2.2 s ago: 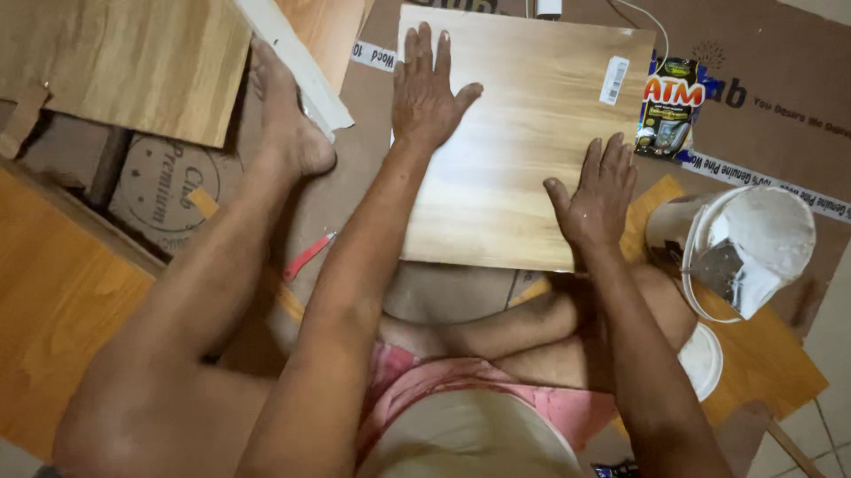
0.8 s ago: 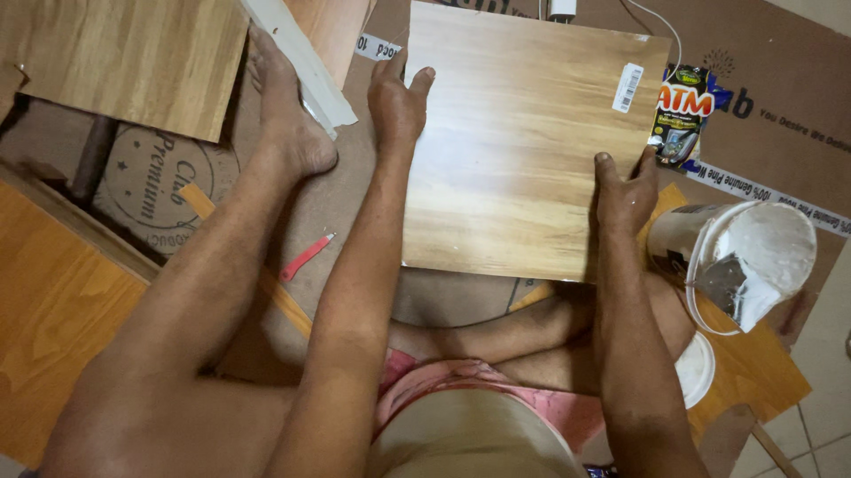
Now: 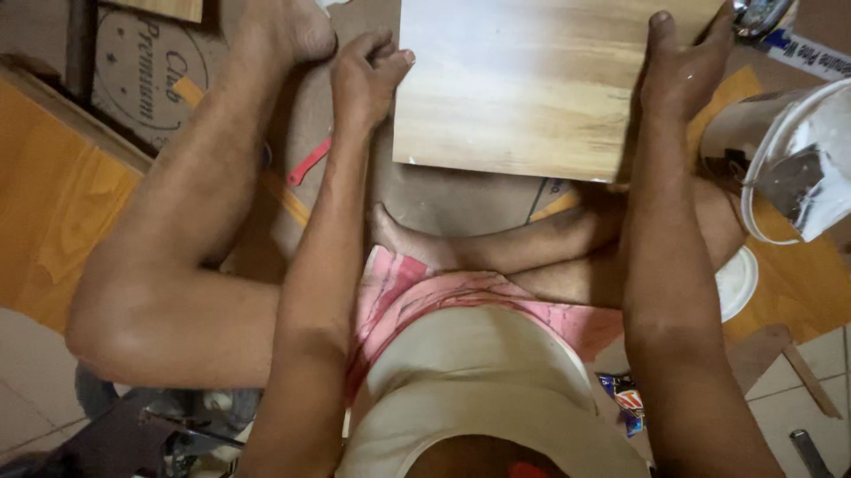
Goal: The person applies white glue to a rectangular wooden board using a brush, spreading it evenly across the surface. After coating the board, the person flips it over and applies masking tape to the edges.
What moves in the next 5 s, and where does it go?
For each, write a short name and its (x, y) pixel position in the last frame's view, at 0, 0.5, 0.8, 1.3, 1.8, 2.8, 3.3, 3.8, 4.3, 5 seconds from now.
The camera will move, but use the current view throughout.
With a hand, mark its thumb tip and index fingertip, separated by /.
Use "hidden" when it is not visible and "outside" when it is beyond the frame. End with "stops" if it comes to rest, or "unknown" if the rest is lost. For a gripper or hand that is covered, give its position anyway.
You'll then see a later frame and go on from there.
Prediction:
wood-grain laminated board: (529, 66) (520, 81) (531, 85) (528, 86) (526, 89) (522, 88) (521, 70) outside outside outside
left hand: (407, 57)/(383, 37) (410, 115)/(392, 85) (408, 132)/(396, 118) (398, 123)/(384, 122) (401, 123)/(387, 123) (398, 121)/(386, 125) (394, 120)/(383, 125) (395, 67)/(376, 59) outside outside
right hand: (657, 19)/(729, 4) (671, 20)/(712, 23) (678, 34)/(702, 30) (641, 143)/(670, 124) (639, 159)/(657, 143) (635, 163)/(659, 149) (631, 163)/(657, 148) (661, 101)/(710, 74) outside outside

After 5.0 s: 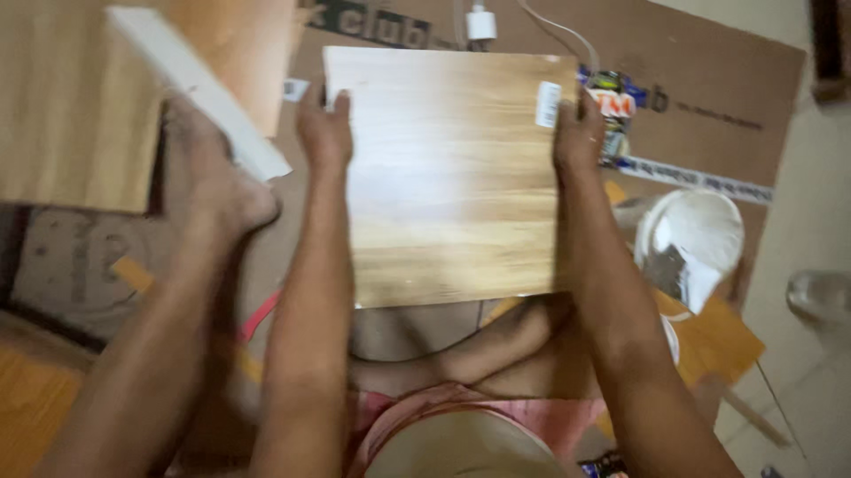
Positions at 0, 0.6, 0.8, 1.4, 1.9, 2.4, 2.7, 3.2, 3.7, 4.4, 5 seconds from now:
left hand: (346, 93)/(324, 76) (341, 87)/(317, 60) (363, 85)/(374, 57) (169, 100)/(182, 100) (269, 119)/(220, 100) (319, 277)/(282, 252) (307, 278)/(266, 250) (455, 229)/(459, 192) (476, 210)/(479, 173) (379, 225)/(364, 192) (337, 293)/(326, 263)
right hand: (566, 105)/(571, 89) (552, 110)/(568, 90) (545, 104)/(549, 82) (492, 113)/(487, 100) (481, 101)/(475, 73) (364, 200)/(369, 178) (351, 243)/(355, 223) (469, 282)/(472, 258) (466, 295)/(473, 267) (448, 294)/(464, 269) (551, 385)/(568, 371)

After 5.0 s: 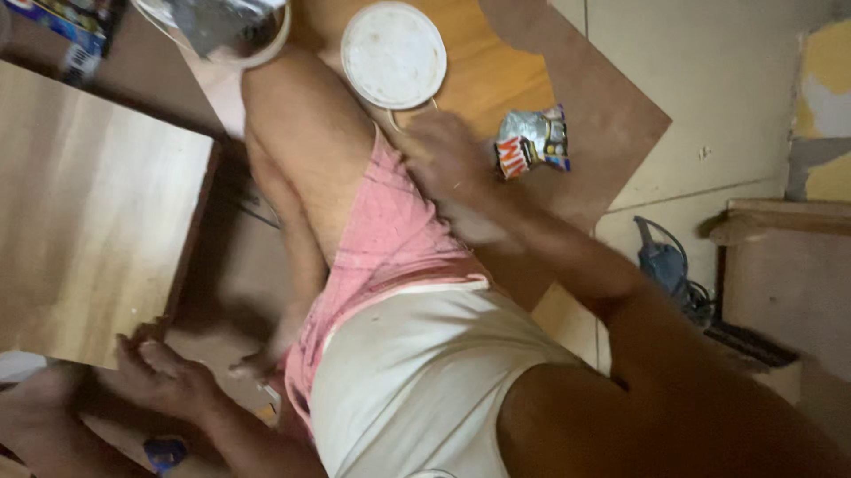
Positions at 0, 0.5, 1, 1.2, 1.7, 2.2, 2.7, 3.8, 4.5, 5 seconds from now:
roll of masking tape: (416, 114) (420, 100) (359, 232) (285, 318) (206, 379) (227, 415) (205, 411) (223, 451) (235, 439) (234, 457)
left hand: (145, 346)/(123, 334) (194, 332)/(172, 324) (262, 312)/(239, 287) (257, 319)/(238, 276) (200, 400)/(184, 336) (254, 403)/(190, 365) (194, 383)/(191, 349) (210, 433)/(224, 382) (246, 410)/(249, 372) (283, 414)/(274, 388)
right hand: (414, 166)/(408, 135) (439, 140)/(431, 119) (417, 220)/(407, 211) (339, 283)/(324, 273) (257, 304)/(249, 311) (260, 344)/(219, 325) (268, 377)/(256, 366) (282, 383)/(275, 381) (274, 385)/(277, 380) (292, 421)/(255, 418)

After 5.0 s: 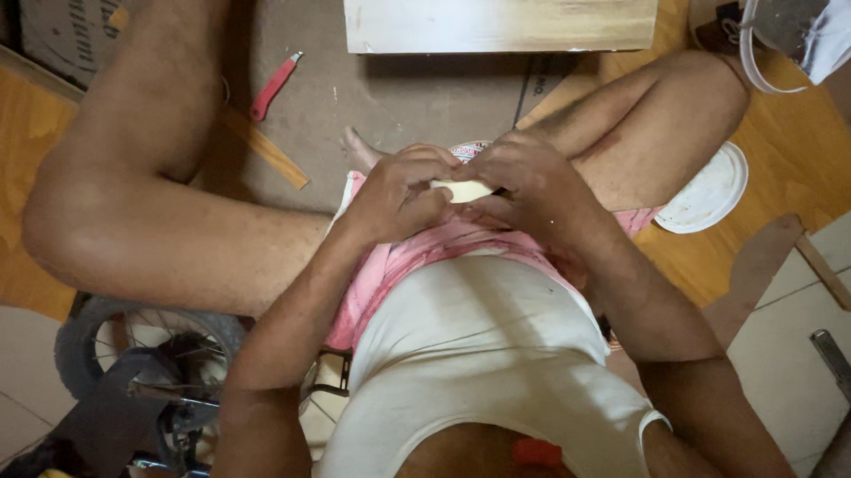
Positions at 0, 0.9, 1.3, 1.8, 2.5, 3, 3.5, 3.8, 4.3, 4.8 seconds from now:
roll of masking tape: (464, 177) (469, 186) (467, 187) (467, 184) (473, 181) (446, 160) (400, 142) (364, 125) (348, 112) (349, 107)
left hand: (439, 199)/(456, 177) (445, 192)/(442, 197) (440, 194)/(445, 196) (447, 188)/(442, 195) (450, 189)/(452, 193) (441, 190)/(445, 154) (431, 169)/(419, 136) (394, 147)/(374, 120) (383, 135)/(366, 109) (380, 134)/(366, 119)
right hand: (468, 213)/(459, 175) (468, 209)/(456, 177) (470, 206)/(452, 178) (472, 202)/(455, 175) (477, 198)/(460, 172) (464, 175)/(448, 141) (432, 149)/(432, 141) (418, 100)/(416, 91) (384, 116)/(373, 100) (381, 105)/(382, 97)

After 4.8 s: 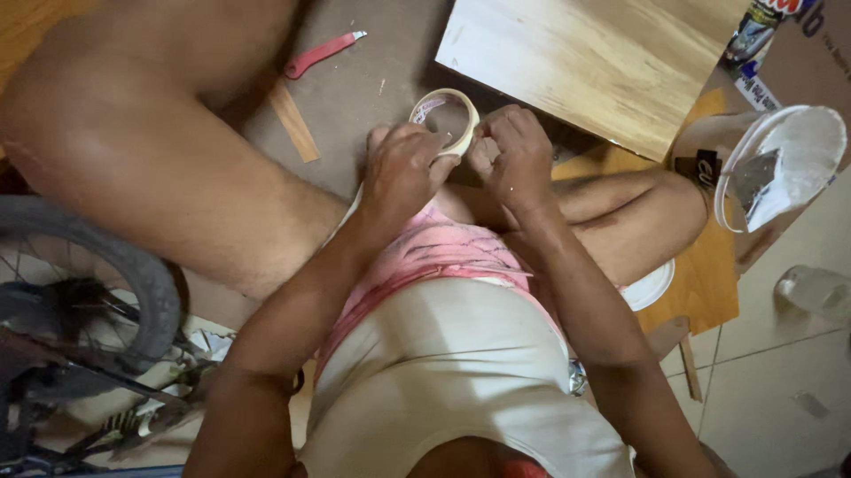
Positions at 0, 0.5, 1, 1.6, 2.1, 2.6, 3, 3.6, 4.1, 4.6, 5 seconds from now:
roll of masking tape: (443, 123) (443, 95) (446, 88) (454, 105) (455, 95) (451, 88) (459, 100) (456, 99) (470, 77) (480, 105) (444, 101)
left hand: (453, 161)/(450, 141) (460, 69)/(458, 85) (463, 65)/(457, 79) (456, 89)/(453, 84) (451, 85)/(449, 80) (462, 79)/(451, 76) (467, 80)/(465, 86) (470, 71)/(467, 85) (479, 54)/(487, 51) (468, 64)/(481, 57) (431, 74)/(444, 69)
right hand: (473, 139)/(482, 134) (479, 50)/(484, 43) (481, 36)/(483, 29) (474, 35)/(488, 29) (489, 31)/(487, 40) (475, 55)/(489, 50) (478, 60)/(506, 32) (479, 57)/(493, 30) (475, 44)/(496, 19) (481, 44)/(487, 15) (474, 46)/(476, 29)

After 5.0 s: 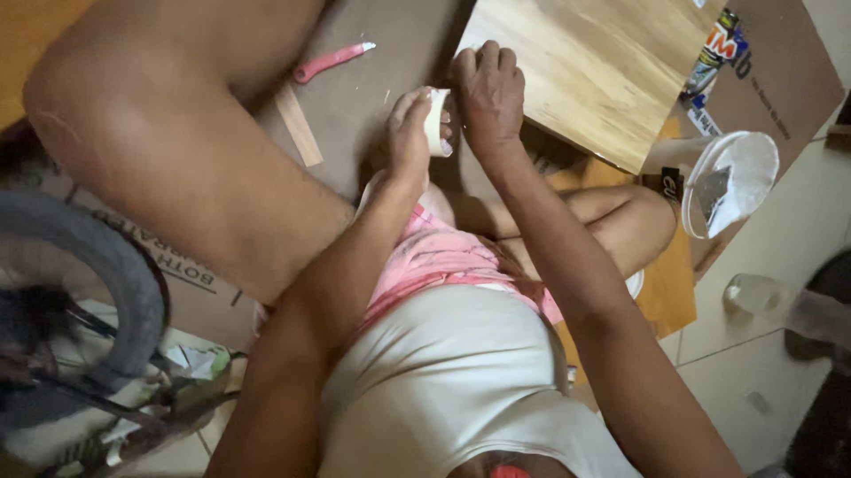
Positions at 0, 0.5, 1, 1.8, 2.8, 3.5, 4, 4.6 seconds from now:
roll of masking tape: (437, 122) (488, 185) (517, 236) (528, 238) (525, 242) (528, 244) (529, 240) (537, 241)
left hand: (427, 96)/(438, 92) (472, 205)/(480, 162) (478, 270)/(491, 210) (510, 246)/(505, 244) (501, 256)/(486, 258) (502, 256)/(491, 258) (495, 250)/(494, 250) (497, 252)/(493, 249)
right hand: (467, 72)/(471, 57) (509, 205)/(510, 176) (542, 250)/(556, 227) (519, 271)/(534, 247) (512, 274)/(527, 251) (507, 272)/(528, 251) stops

